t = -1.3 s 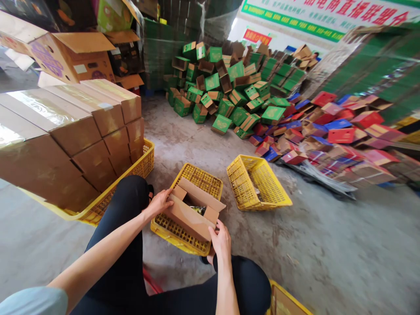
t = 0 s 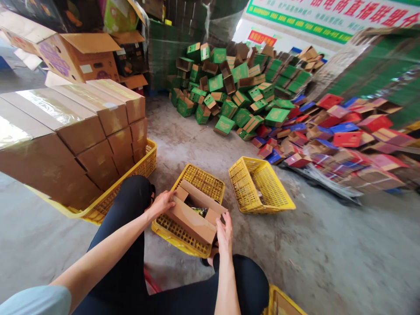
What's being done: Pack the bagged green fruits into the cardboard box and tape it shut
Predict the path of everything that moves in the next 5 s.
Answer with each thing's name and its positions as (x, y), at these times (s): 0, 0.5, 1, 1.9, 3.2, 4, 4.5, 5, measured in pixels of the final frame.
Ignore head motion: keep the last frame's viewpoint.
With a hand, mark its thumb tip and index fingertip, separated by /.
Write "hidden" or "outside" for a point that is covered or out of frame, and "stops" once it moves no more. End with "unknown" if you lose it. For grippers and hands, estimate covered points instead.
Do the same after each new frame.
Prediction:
left hand: (172, 203)/(176, 192) (172, 203)/(176, 192) (172, 203)/(176, 193) (172, 203)/(178, 192) (173, 202)/(177, 194) (173, 202)/(177, 194) (175, 199)/(177, 196) (177, 194)/(176, 189)
right hand: (218, 217)/(226, 210) (221, 217)/(223, 214) (220, 218)/(219, 218) (219, 222)/(218, 221) (219, 227)/(217, 221) (217, 224)/(216, 222) stops

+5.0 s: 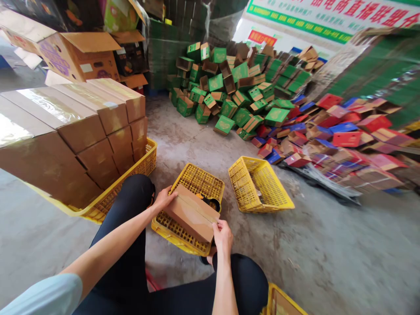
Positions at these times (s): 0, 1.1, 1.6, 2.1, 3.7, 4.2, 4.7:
yellow tape dispenser: (210, 203) (210, 203) (210, 203) (210, 203) (209, 201) (211, 198) (196, 197)

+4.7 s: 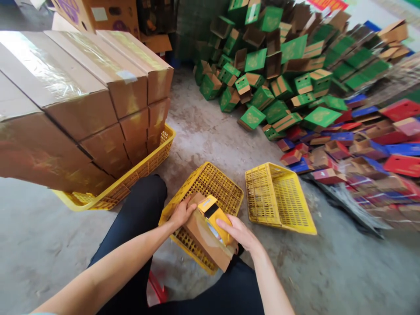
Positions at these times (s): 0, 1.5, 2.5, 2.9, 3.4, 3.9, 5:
small brown cardboard box: (205, 232) (202, 230) (201, 233) (198, 232) (198, 229) (198, 229) (199, 226)
yellow tape dispenser: (217, 221) (213, 224) (210, 220) stops
left hand: (195, 204)/(192, 196) (203, 202)/(200, 204) (196, 199)/(196, 201) (192, 196)/(193, 199) (183, 189)/(185, 191) (177, 184)/(179, 184) (183, 196)/(184, 198)
right hand: (217, 219)/(213, 221) (213, 224)/(209, 222) (208, 218)/(212, 225) (207, 216)/(213, 228) (208, 216)/(213, 231) (207, 214)/(213, 228) (208, 212)/(213, 225)

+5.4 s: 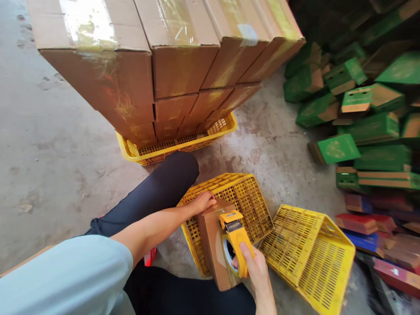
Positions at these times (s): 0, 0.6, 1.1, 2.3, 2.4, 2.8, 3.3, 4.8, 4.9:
small brown cardboard box: (221, 244) (221, 245) (221, 248) (223, 252) (223, 253) (223, 254) (225, 255) (236, 274) (237, 274)
yellow tape dispenser: (236, 243) (237, 244) (235, 247) (236, 256) (236, 256) (237, 259) (241, 278) (246, 279) (246, 279)
left hand: (215, 201)/(215, 203) (218, 199)/(223, 196) (214, 224)/(223, 207) (218, 230)/(224, 208) (219, 230)/(225, 208) (221, 230)/(228, 210) (222, 230)/(229, 210) (210, 259)/(238, 238) (210, 258)/(238, 238)
right hand: (240, 241)/(235, 253) (241, 241)/(235, 252) (240, 246)/(235, 255) (239, 252)/(236, 261) (240, 252)/(236, 262) (240, 255)/(236, 263) (245, 274)/(240, 282) (250, 271)/(242, 279) (249, 272)/(242, 279)

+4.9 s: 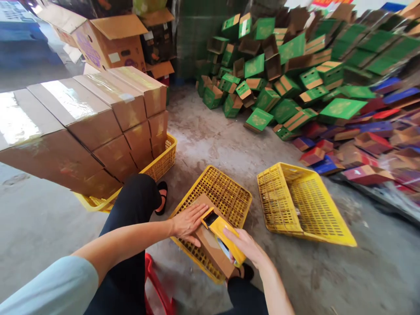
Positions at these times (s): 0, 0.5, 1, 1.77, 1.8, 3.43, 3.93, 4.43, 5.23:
small brown cardboard box: (210, 234) (213, 240) (218, 245) (219, 248) (219, 248) (215, 243) (212, 237) stops
yellow tape dispenser: (224, 236) (227, 244) (230, 246) (239, 264) (240, 265) hidden hidden (242, 272) (249, 283)
left hand: (200, 246)/(209, 212) (200, 248)/(211, 215) (202, 254)/(216, 221) (201, 256)/(216, 226) (201, 256)/(217, 226) (199, 254)/(216, 227) (197, 243)/(213, 219) (207, 263)/(223, 233) (207, 263)/(222, 231)
right hand: (221, 228)/(224, 240) (224, 227)/(227, 248) (226, 231)/(229, 247) unknown

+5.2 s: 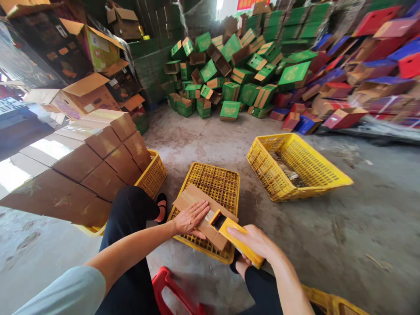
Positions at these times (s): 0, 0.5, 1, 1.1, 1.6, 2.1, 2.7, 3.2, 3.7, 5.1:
small brown cardboard box: (204, 216) (207, 217) (206, 217) (207, 218) (207, 217) (203, 199) (205, 201) (205, 202) (200, 198) (198, 197)
yellow tape dispenser: (236, 238) (241, 241) (249, 250) (251, 250) (250, 250) (232, 229) (238, 239) (244, 245) (229, 239) hidden
left hand: (204, 240)/(209, 208) (212, 249)/(221, 216) (211, 249)/(220, 217) (211, 249)/(220, 218) (215, 250)/(227, 224) (204, 230)/(217, 205) (208, 232)/(219, 209) (214, 244)/(225, 213) (206, 233)/(218, 211) (211, 221)/(212, 200)
right hand: (228, 228)/(236, 243) (231, 230)/(240, 246) (242, 239)/(250, 258) (242, 239)/(251, 258) (240, 238)/(250, 255) (224, 217)/(227, 232) (232, 229)/(238, 245) (237, 235)/(243, 250) (224, 228)/(227, 243) unknown

